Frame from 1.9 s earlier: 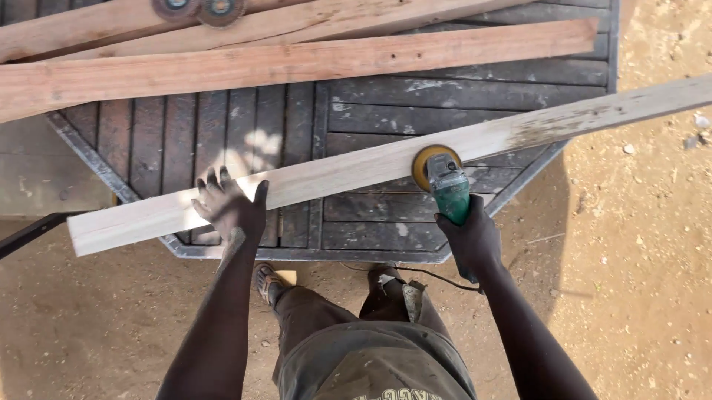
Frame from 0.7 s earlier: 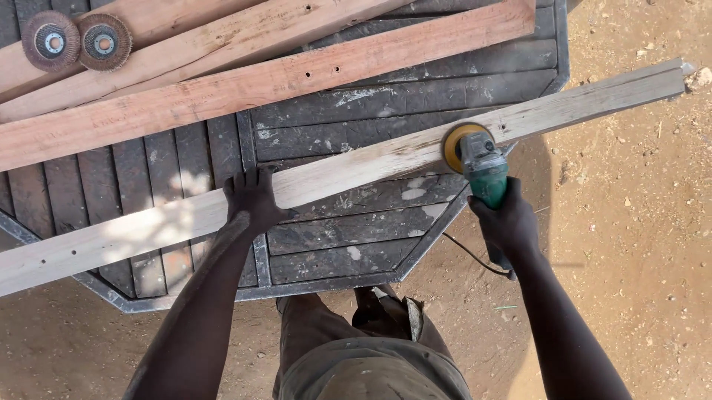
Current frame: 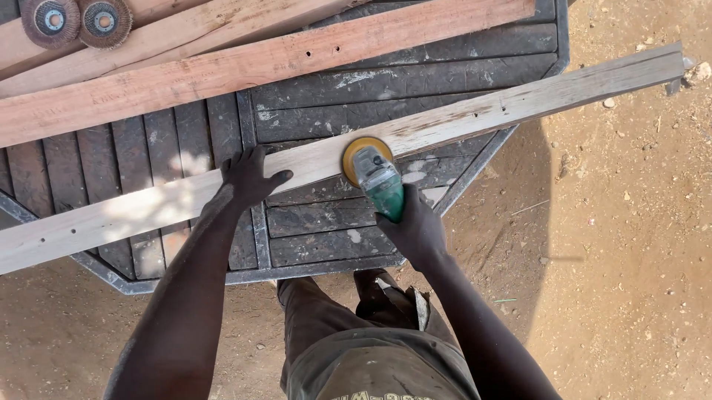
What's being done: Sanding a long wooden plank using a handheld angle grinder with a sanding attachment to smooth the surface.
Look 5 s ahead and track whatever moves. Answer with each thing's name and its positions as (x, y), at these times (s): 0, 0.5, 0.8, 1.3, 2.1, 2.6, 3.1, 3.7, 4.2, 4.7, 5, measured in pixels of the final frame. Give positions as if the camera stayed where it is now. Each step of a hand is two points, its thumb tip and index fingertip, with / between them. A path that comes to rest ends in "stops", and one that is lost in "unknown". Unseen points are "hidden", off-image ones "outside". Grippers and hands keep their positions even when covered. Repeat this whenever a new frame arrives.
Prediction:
green angle grinder with yellow sanding disc: (383, 189) (498, 154) (459, 152) (369, 164) (369, 156) (420, 158) (317, 182) (487, 169) (380, 188) (502, 151) (464, 153)
long pale wooden plank: (291, 169) (284, 172) (278, 173) (275, 175) (271, 175) (276, 173) (273, 177) (292, 170) (283, 172) (281, 176) (270, 176)
left hand: (291, 174)/(265, 158) (282, 193)/(245, 165) (284, 193)/(242, 162) (280, 196)/(249, 165) (280, 189)/(232, 144) (184, 201)/(143, 216) (183, 198)/(141, 211) (183, 199)/(139, 213) (189, 200)/(159, 213) (336, 187)/(311, 142) (342, 181)/(335, 135)
right hand: (376, 218)/(401, 195) (478, 169)/(511, 164) (438, 173)/(470, 166) (362, 191)/(389, 171) (357, 185)/(385, 167) (403, 179)/(436, 169) (309, 212)/(338, 188) (467, 186)/(503, 180) (372, 218)/(396, 198) (483, 170)/(514, 165) (445, 176)/(478, 167)

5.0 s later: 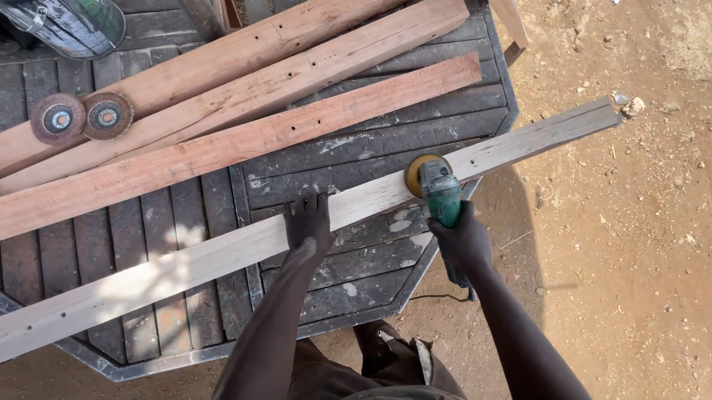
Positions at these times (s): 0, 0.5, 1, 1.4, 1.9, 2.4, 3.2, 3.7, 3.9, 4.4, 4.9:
green angle grinder with yellow sanding disc: (443, 200) (446, 207) (461, 212) (417, 226) (482, 204) (410, 222) (376, 215) (551, 167) (528, 179) (525, 169) (567, 154)
long pale wooden plank: (265, 239) (206, 275) (213, 267) (218, 265) (216, 265) (214, 264) (215, 263) (215, 262) (214, 265) (243, 248) (268, 228)
left hand: (334, 236)/(323, 194) (253, 279)/(241, 238) (262, 203)/(259, 219) (265, 203)/(260, 217) (265, 210)/(263, 218) (264, 211)/(261, 216) (265, 210)/(263, 218) (266, 211)/(264, 216) (267, 215)/(265, 218) (429, 160)/(412, 166) (438, 159)/(414, 166)
right hand: (429, 222)/(457, 211) (437, 229)/(461, 215) (445, 229)/(472, 223) (414, 254)/(434, 232) (463, 219)/(492, 216) (406, 247)/(427, 228) (381, 245)/(396, 217) (529, 177)/(561, 179) (511, 191)/(536, 194) (514, 190)/(538, 180) (552, 168)/(577, 166)

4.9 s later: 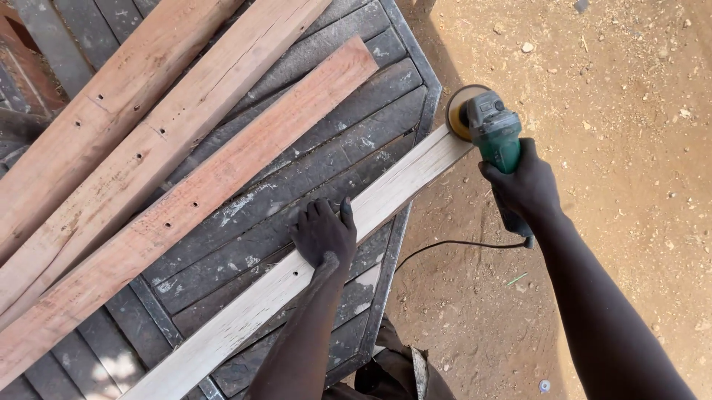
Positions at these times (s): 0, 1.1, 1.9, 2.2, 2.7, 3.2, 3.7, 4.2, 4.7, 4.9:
green angle grinder with yellow sanding disc: (498, 143) (554, 153) (485, 194) (375, 265) (500, 192) (339, 296) (504, 162) (315, 301) (445, 216) (378, 262)
long pale wooden plank: (156, 389) (179, 381) outside outside outside outside outside outside (142, 397) (154, 393)
left hand: (349, 197)/(328, 208) (347, 199)/(330, 210) (319, 204)/(318, 209) (229, 268)/(220, 275) (248, 307)/(213, 312) (249, 309)/(214, 303) (251, 307)/(218, 300) (248, 310)/(215, 302) (188, 390)/(150, 358) (199, 385)/(165, 355)
right hand: (483, 168)/(514, 152) (531, 167)/(566, 164) (468, 216)/(499, 206) (382, 303)/(396, 263) (479, 213)/(516, 200) (359, 332)/(362, 289) (486, 181)/(520, 178) (328, 333)/(338, 292) (427, 241)/(466, 223) (369, 292)/(401, 265)

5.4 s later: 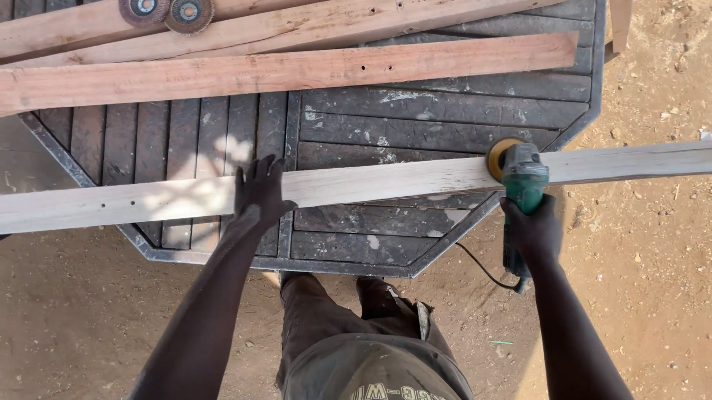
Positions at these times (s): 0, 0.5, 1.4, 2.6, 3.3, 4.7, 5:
green angle grinder with yellow sanding disc: (523, 189) (368, 198) (369, 222) (158, 299) (115, 305) (34, 331) (86, 313)
long pale wooden plank: (339, 184) (296, 191) (262, 218) (165, 275) (117, 290) (113, 286) (129, 279)
left hand: (296, 205)/(283, 159) (167, 222)/(140, 170) (131, 255)/(98, 216) outside/(21, 275) outside/(22, 275) outside/(51, 278) outside/(45, 276)
right hand: (502, 201)/(535, 201) (348, 217)/(383, 210) (347, 233)/(378, 237) (138, 330)/(181, 306) (98, 334)/(138, 307) (24, 370)/(62, 326) (73, 347)/(112, 312)

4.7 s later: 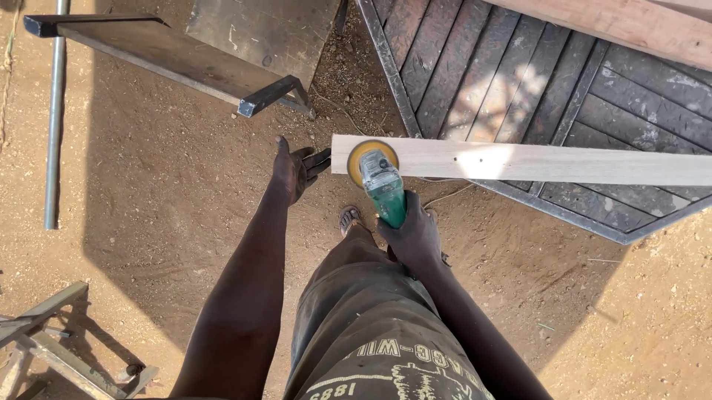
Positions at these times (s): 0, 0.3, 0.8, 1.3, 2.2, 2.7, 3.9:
green angle grinder with yellow sanding disc: (384, 191) (431, 189) (570, 229) (523, 190) (391, 184) (373, 183) (375, 187)
long pale wooden plank: (623, 167) (626, 165) (634, 162) (625, 148) stops
left hand: (275, 136)/(312, 149) (285, 132)/(307, 146) (342, 128)/(326, 150) (330, 136)/(333, 170) (418, 194)/(404, 198) (399, 199)/(396, 199) (399, 204)/(397, 203)
right hand: (378, 222)/(403, 194) (423, 215)/(448, 195) (541, 234)/(567, 241) (498, 207)/(528, 198) (393, 210)/(409, 187) (381, 210)/(391, 188) (377, 216)/(395, 191)

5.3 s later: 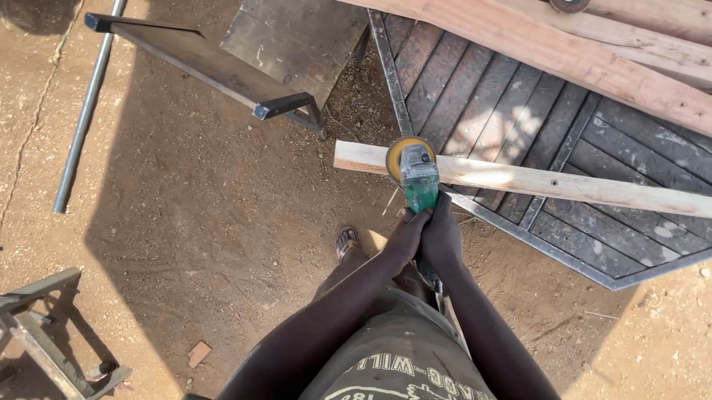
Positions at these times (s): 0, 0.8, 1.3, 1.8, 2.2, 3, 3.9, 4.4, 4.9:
green angle grinder with yellow sanding disc: (419, 186) (427, 182) (436, 186) (546, 214) (439, 169) (600, 227) (494, 167) (620, 213) (448, 144)
left hand: (445, 202)/(436, 207) (450, 200)/(439, 204) (457, 205)/(443, 210) (558, 235)/(526, 234) (460, 185)/(439, 189) (618, 249)/(574, 247) (516, 180)/(495, 183) (627, 231)/(586, 235) (459, 161)/(445, 170)
right hand: (414, 212)/(436, 195) (418, 209)/(442, 195) (426, 210)/(450, 195) (527, 227)/(551, 232) (448, 191)/(456, 178) (586, 239)/(606, 240) (511, 190)/(512, 179) (618, 232)/(630, 232) (459, 168)/(468, 154)

